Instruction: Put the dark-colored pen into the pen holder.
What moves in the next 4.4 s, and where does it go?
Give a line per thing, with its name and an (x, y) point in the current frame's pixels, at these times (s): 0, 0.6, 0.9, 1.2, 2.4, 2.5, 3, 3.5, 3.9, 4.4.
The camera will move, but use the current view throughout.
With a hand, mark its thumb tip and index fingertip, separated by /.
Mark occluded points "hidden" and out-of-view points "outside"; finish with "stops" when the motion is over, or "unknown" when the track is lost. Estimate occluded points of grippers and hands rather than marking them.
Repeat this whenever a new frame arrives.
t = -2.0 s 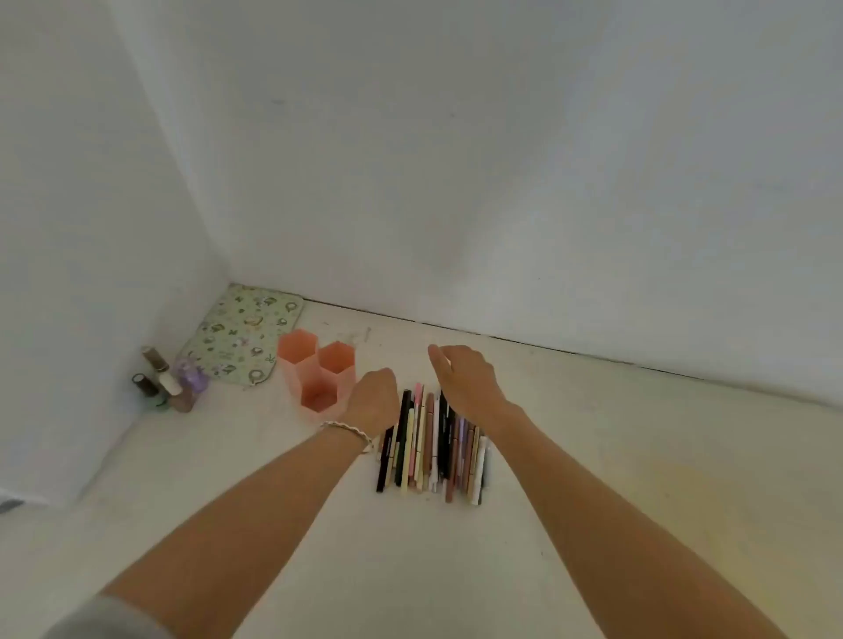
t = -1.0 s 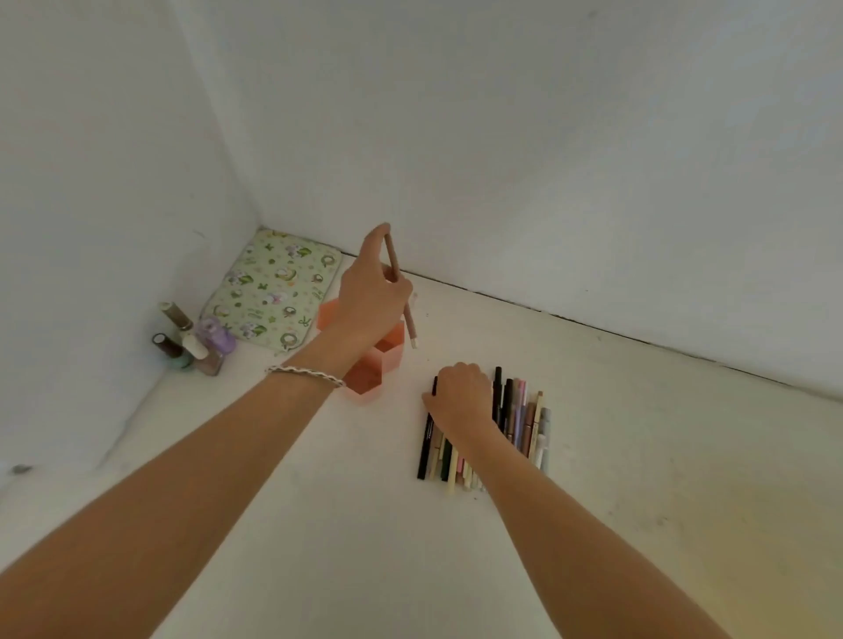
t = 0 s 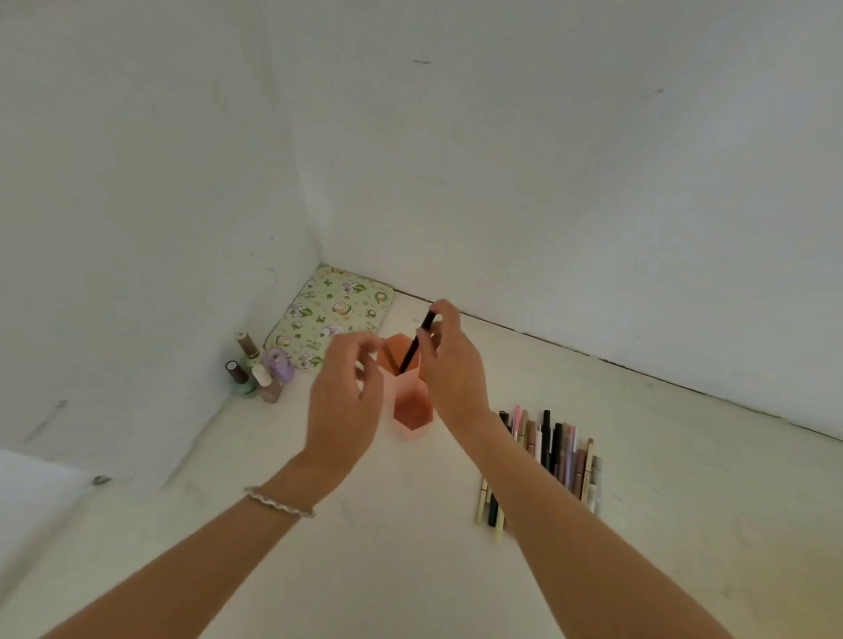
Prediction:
black pen: (416, 343) (388, 369) (388, 369) (388, 369) (388, 369) (388, 369) (388, 369) (388, 369) hidden hidden
slim gold pen: (483, 490) (483, 490) (483, 463) (506, 358) hidden hidden (381, 345) (381, 345) hidden hidden
dark pen: hidden hidden hidden (482, 459) (407, 360) stops
dark green pen: (502, 479) (502, 479) (502, 479) (502, 479) (502, 479) (502, 479) (498, 464) (500, 368) (398, 290) (379, 360)
black pen: hidden hidden hidden hidden hidden hidden (520, 498) (520, 498) (507, 428) (467, 315)
left hand: (369, 360)/(383, 342) (476, 449)/(477, 428) (484, 446)/(480, 428) (510, 352)/(496, 282) (372, 304)/(383, 287) (428, 339)/(438, 331) (494, 445)/(486, 431) (496, 348)/(476, 282) (382, 262)/(367, 216) (342, 314)/(351, 295)
right hand: (421, 331)/(426, 314) (574, 371)/(567, 348) (564, 383)/(556, 362) (494, 409)/(507, 425) (426, 342)/(418, 327) (474, 333)/(465, 310) (591, 388)/(575, 372) (507, 422)/(504, 415) (500, 388)/(503, 366) (482, 299)/(497, 278)

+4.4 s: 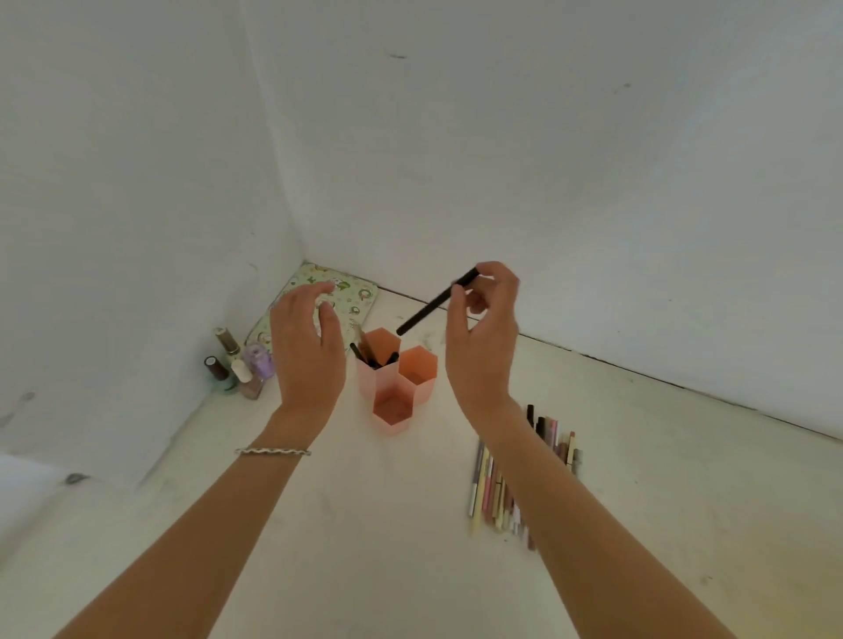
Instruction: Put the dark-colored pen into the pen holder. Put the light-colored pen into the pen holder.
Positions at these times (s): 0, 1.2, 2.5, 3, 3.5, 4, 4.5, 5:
black pen: (439, 300) (391, 350) (391, 350) (391, 350) (391, 350) hidden hidden hidden
silver and gray pen: (476, 474) (485, 390) (365, 344) (365, 344) hidden hidden hidden hidden
pale yellow pen: (481, 489) hidden (424, 294) (369, 344) hidden hidden hidden hidden
pink and silver pen: (489, 485) (489, 485) (489, 485) (489, 485) (532, 409) (493, 376) (385, 321) hidden
rose-brown pen: hidden (494, 479) (494, 479) (494, 479) (494, 479) (488, 478) (478, 325) (417, 341)
left hand: (321, 308)/(331, 289) (483, 412)/(482, 406) (332, 317)/(337, 299) (474, 428)/(476, 418) (486, 409)/(486, 396) (446, 342)/(422, 285) (364, 315)/(355, 292) (370, 337)/(376, 318)
right hand: (460, 290)/(473, 269) (531, 406)/(517, 397) (422, 301)/(450, 258) (538, 347)/(525, 317) (548, 395)/(534, 380) (488, 436)/(483, 421) (498, 300)/(507, 272) (436, 338)/(424, 316)

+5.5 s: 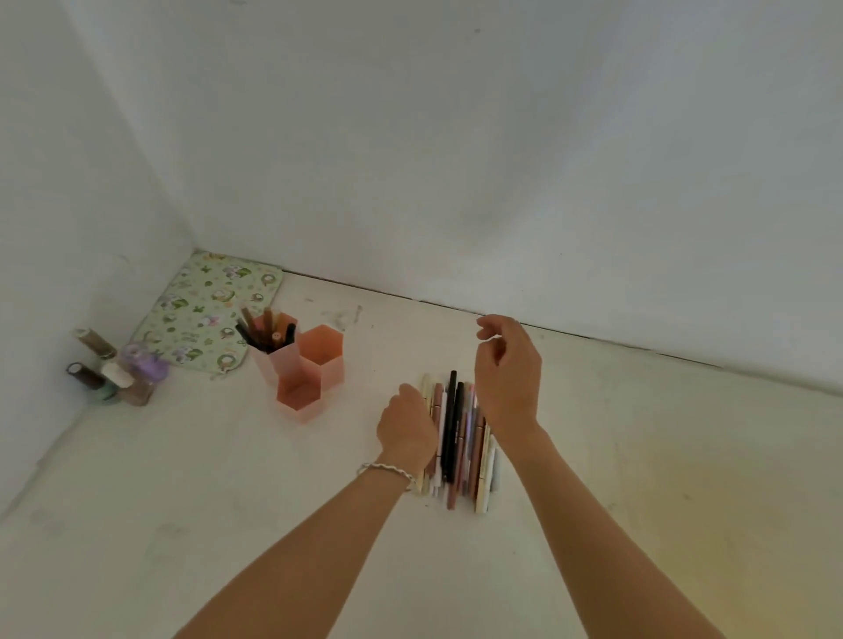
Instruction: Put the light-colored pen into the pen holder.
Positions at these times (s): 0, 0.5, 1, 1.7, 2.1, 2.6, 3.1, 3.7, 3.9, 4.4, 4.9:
slim gold pen: (423, 432) (354, 328) (363, 342) (257, 321) hidden hidden hidden hidden hidden hidden hidden
pale yellow pen: (418, 452) (418, 452) (385, 448) (312, 432) (312, 432) (366, 415) (390, 376) (252, 276) (239, 285) (249, 337) (249, 337)
rose-brown pen: (435, 426) hidden hidden (332, 277) (260, 321) hidden hidden hidden hidden hidden hidden
white pen with silver bands: (440, 440) (440, 440) (440, 440) (440, 440) (440, 440) (440, 440) (430, 455) (449, 327) (422, 295) (284, 314) (268, 339)
left hand: (413, 416)/(410, 401) (359, 321)/(303, 251) (368, 336)/(334, 269) (243, 307)/(241, 285) (265, 359)/(280, 359) (371, 430)/(365, 420) (389, 364)/(395, 366) (262, 275)/(201, 222) (245, 286)/(207, 235) (190, 329)/(191, 295) (406, 400)/(400, 387)
right hand: (494, 348)/(478, 323) (427, 396)/(428, 401) (415, 411)/(410, 401) (350, 274)/(367, 236) (291, 320)/(283, 312) (476, 340)/(462, 321) (443, 412)/(439, 416) (457, 304)/(458, 301) (438, 270)/(454, 252) (275, 297)/(279, 280) (460, 323)/(446, 301)

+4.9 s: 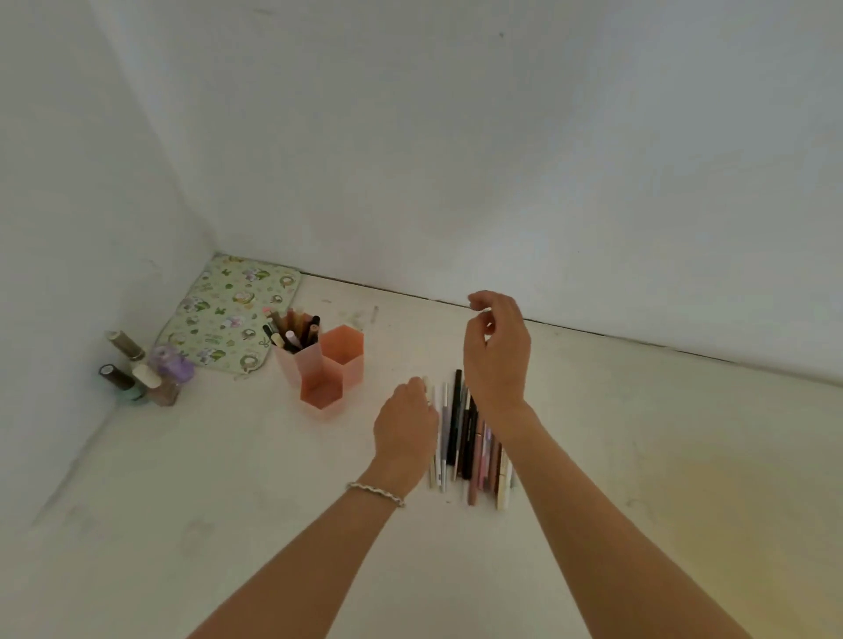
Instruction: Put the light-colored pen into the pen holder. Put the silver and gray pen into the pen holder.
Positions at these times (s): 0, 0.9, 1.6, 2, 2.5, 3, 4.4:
slim beige pen: (429, 435) (416, 350) (283, 327) hidden hidden hidden hidden
slim white pen: (436, 437) (437, 440) (354, 273) (326, 304) (299, 334) hidden hidden
silver and gray pen: (445, 436) (445, 436) (445, 436) (445, 436) (445, 436) (441, 379) hidden
black pen: (454, 418) (454, 418) (454, 418) (454, 418) (454, 418) (456, 424) (294, 336)
left hand: (428, 399)/(421, 386) (404, 333)/(379, 276) (237, 319)/(235, 287) (300, 325)/(307, 302) (435, 429)/(435, 406) (430, 370)/(411, 308) (233, 286)/(243, 264)
right hand: (484, 323)/(470, 301) (439, 411)/(436, 392) (366, 261)/(376, 224) (357, 309)/(347, 295) (516, 355)/(505, 327) (461, 371)/(458, 364) (310, 319)/(304, 314)

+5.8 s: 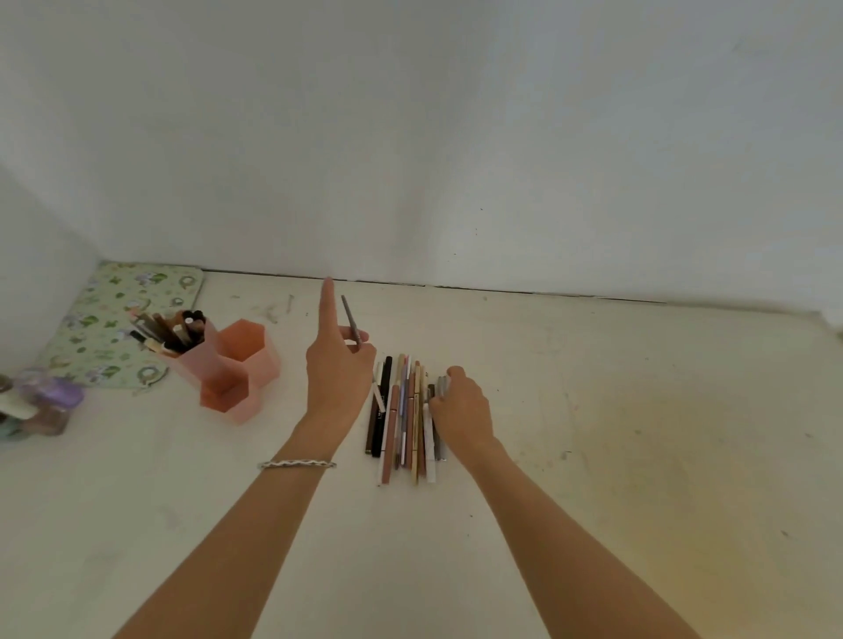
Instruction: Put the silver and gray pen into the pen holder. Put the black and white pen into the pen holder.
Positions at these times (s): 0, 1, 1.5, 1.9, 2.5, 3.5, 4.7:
thick light gray pen: (441, 411) (210, 263) (204, 301) (200, 325) hidden hidden hidden
dark pen with silver end: (371, 422) (371, 422) (371, 422) (371, 422) (345, 336) hidden hidden
white pen: (429, 443) (429, 443) (429, 443) (429, 443) (438, 444) (266, 279) hidden
left hand: (366, 343)/(330, 282) (35, 277)/(72, 267) (126, 296)/(142, 276) (357, 387)/(351, 382) (346, 332)/(334, 307) (128, 303)/(117, 283) (354, 389)/(345, 381)
right hand: (445, 398)/(448, 380) (210, 245)/(214, 210) (232, 302)/(223, 284) (432, 287)/(419, 257) (452, 407)/(453, 392) (321, 257)/(330, 227) (413, 302)/(403, 274)

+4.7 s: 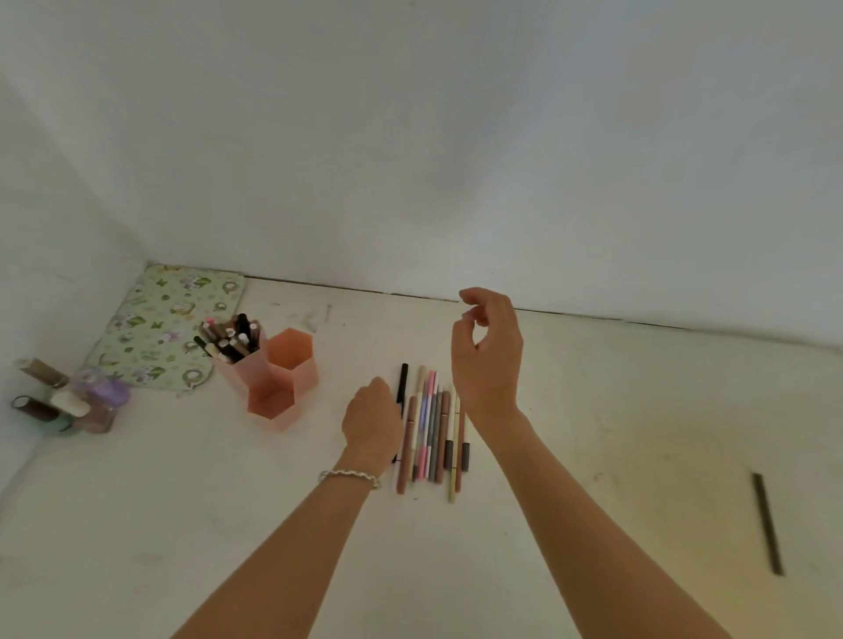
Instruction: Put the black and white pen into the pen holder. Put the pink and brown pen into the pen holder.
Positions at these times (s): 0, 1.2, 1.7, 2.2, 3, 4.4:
black pen with white lettering: (399, 412) (288, 325) (290, 334) stops
white pen with black cap: (466, 439) (427, 317) (306, 328) (301, 344) (301, 344) hidden
pale pinkish-white pen: (361, 443) (361, 443) (361, 443) (377, 432) (390, 344) (277, 341)
slim copper-brown pen: (460, 441) (460, 441) (460, 441) (460, 441) (462, 435) (320, 297)
left hand: (392, 402)/(383, 393) (283, 300)/(277, 282) (247, 273)/(249, 238) (389, 400)/(376, 392) (380, 309)/(368, 273) (240, 276)/(233, 237)
right hand: (468, 322)/(459, 295) (431, 306)/(448, 267) (305, 330)/(297, 302) (474, 323)/(462, 292) (469, 400)/(469, 398) (358, 287)/(359, 260)

